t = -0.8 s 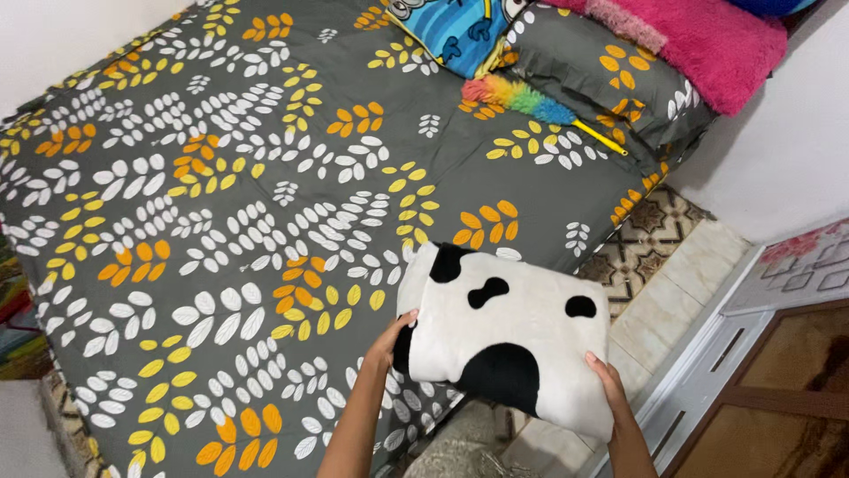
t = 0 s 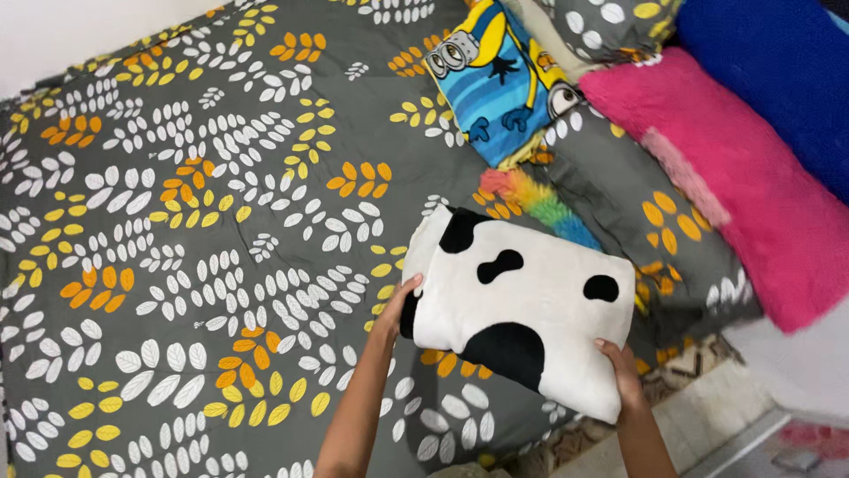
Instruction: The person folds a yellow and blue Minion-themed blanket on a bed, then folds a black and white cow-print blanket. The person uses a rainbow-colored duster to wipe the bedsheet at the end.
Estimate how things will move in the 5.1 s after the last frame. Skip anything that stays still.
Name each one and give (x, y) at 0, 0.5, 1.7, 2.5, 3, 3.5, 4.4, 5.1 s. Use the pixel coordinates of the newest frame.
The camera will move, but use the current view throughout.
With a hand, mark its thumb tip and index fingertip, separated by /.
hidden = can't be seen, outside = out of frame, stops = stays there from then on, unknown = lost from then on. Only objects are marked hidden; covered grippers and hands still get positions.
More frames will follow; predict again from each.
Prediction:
black and white cow-print blanket: (517, 308) (513, 170) (490, 76) stops
rainbow duster with yellow handle: (554, 215) hidden (548, 205) (340, 326) (323, 294) (469, 250) (429, 198) (405, 139)
left hand: (419, 279)/(426, 279) (426, 91)/(422, 93) (460, 244)/(433, 226) (346, 351)/(316, 335) (240, 437)/(206, 426) (226, 442)/(194, 431) (235, 392)/(204, 381) (220, 335)/(188, 326)
right hand: (599, 339)/(592, 329) (581, 156)/(585, 145) (587, 248)/(602, 228) (436, 341)/(429, 318) (374, 381)/(378, 370) (427, 314)/(429, 308) (416, 245)/(414, 235) (395, 185)/(394, 185)

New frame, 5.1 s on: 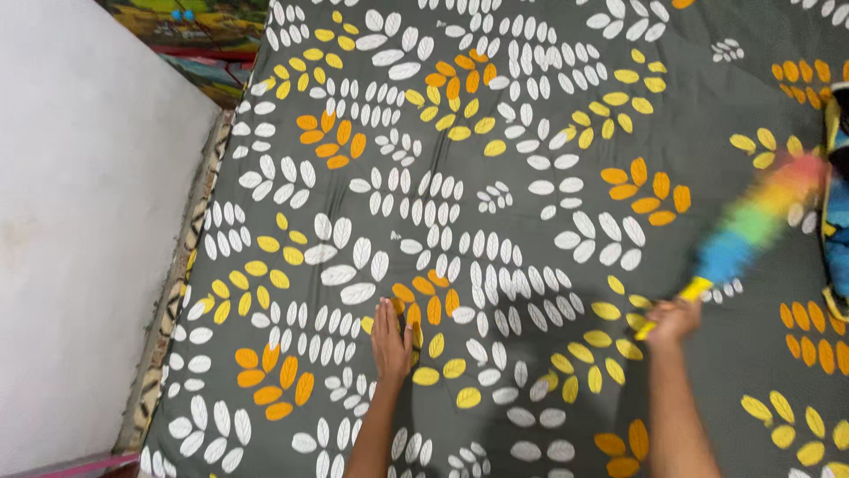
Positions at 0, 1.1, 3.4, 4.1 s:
rainbow duster with yellow handle: (740, 234) (549, 116) (442, 283) (382, 242)
left hand: (408, 324)/(387, 299) (446, 243)/(433, 219) (214, 348)/(202, 327) (213, 279)/(200, 250)
right hand: (686, 288)/(685, 288) (556, 202)/(557, 193) (387, 344)/(392, 344) (347, 308)/(338, 310)

